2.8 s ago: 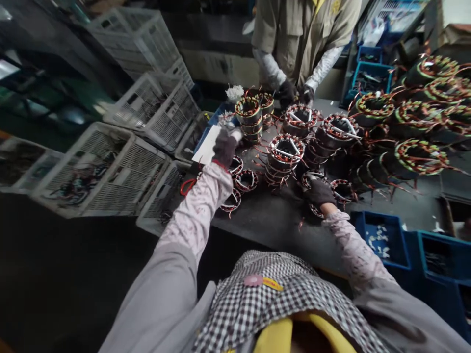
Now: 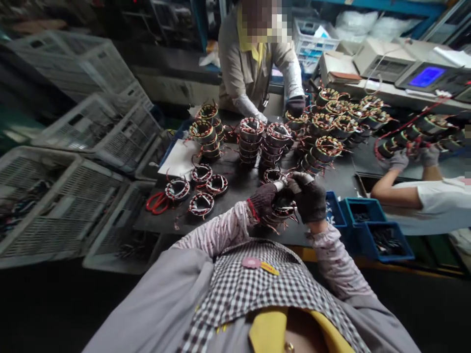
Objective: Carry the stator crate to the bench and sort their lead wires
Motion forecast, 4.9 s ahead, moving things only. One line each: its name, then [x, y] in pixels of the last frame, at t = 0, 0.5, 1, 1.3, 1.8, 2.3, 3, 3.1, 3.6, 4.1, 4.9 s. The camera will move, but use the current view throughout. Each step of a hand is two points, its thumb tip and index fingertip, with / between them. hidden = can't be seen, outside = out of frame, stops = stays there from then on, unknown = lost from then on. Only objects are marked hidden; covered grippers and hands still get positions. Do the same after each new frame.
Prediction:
stator with white sleeves and lead wires: [282, 191] [286, 202] [293, 199] [299, 200] [295, 200] [299, 199] [305, 202] [302, 203] [292, 203] [295, 202] hidden
stator with white sleeves and lead wires: [281, 206] [286, 212] [296, 207] [297, 209] [293, 210] [299, 208] [296, 210] [295, 210] [293, 211] [297, 210] hidden
right hand: [291, 179]/[291, 176] [317, 217]/[315, 217] [304, 207]/[298, 208] [313, 225]/[311, 222] [300, 223]/[298, 219] unknown

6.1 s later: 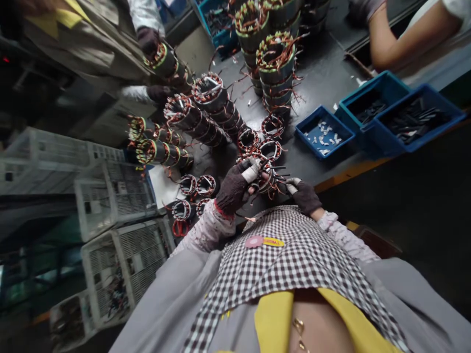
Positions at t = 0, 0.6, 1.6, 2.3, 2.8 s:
stator with white sleeves and lead wires: [258, 174] [257, 170] [261, 165] [259, 169] [256, 174]
stator with white sleeves and lead wires: [265, 181] [268, 178] [270, 167] [271, 170] [267, 176]
left hand: [265, 167]/[260, 166] [274, 164]/[266, 176] [247, 143]/[256, 154] [276, 165]/[267, 178] [269, 167]/[264, 176]
right hand: [289, 185]/[285, 184] [284, 180]/[281, 177] [285, 166]/[279, 163] [294, 189]/[288, 184] [284, 197]/[279, 194]

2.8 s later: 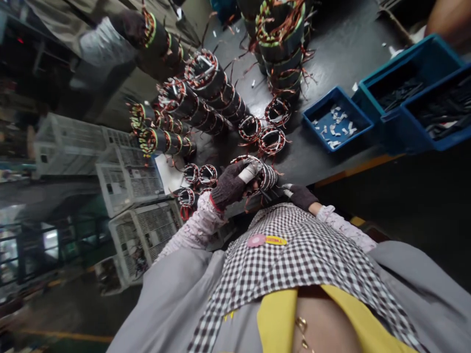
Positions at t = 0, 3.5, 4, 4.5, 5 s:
stator with white sleeves and lead wires: [248, 173] [233, 173] [230, 171] [238, 172] [230, 173]
stator with white sleeves and lead wires: [260, 176] [241, 189] stops
left hand: [262, 166]/[257, 175] [227, 193]/[227, 173] [228, 194]/[234, 183] unknown
right hand: [284, 191]/[280, 187] [232, 166]/[236, 141] [231, 169]/[235, 152] stops

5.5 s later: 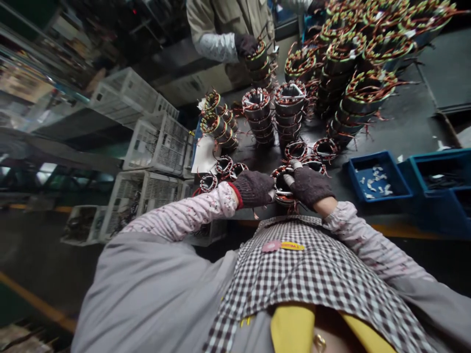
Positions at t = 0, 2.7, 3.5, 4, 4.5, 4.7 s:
stator with white sleeves and lead wires: [285, 182] [282, 180] [255, 184] stops
stator with white sleeves and lead wires: [286, 198] hidden [286, 185] stops
left hand: [275, 194]/[268, 190] [298, 200]/[294, 194] [281, 179]/[282, 166] [283, 182]/[283, 168] [277, 195]/[285, 184] [272, 183]/[276, 175]
right hand: [285, 176]/[291, 167] [297, 168]/[291, 160] [287, 176]/[291, 175] [290, 163]/[293, 172] [289, 178]/[287, 178] [289, 178]/[288, 173]

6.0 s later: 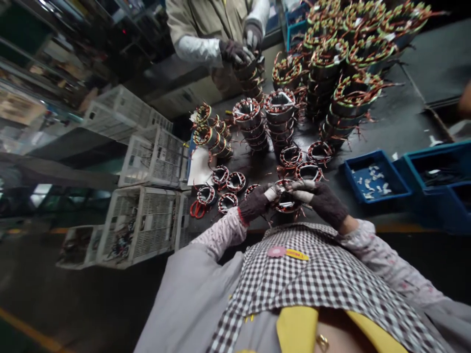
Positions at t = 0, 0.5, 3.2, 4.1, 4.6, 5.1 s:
stator with white sleeves and lead wires: [286, 194] [284, 192] [253, 167] stops
stator with white sleeves and lead wires: [286, 209] [286, 209] [286, 209] [279, 196] [283, 194] [278, 198]
left hand: [285, 187]/[276, 198] [291, 190]/[286, 183] [255, 170]/[253, 165] [277, 210]/[275, 197] [277, 204]/[275, 198] unknown
right hand: [287, 192]/[284, 191] [318, 178]/[321, 176] [297, 191]/[299, 182] [279, 187]/[281, 185] [280, 187]/[281, 187] [278, 193]/[281, 195]

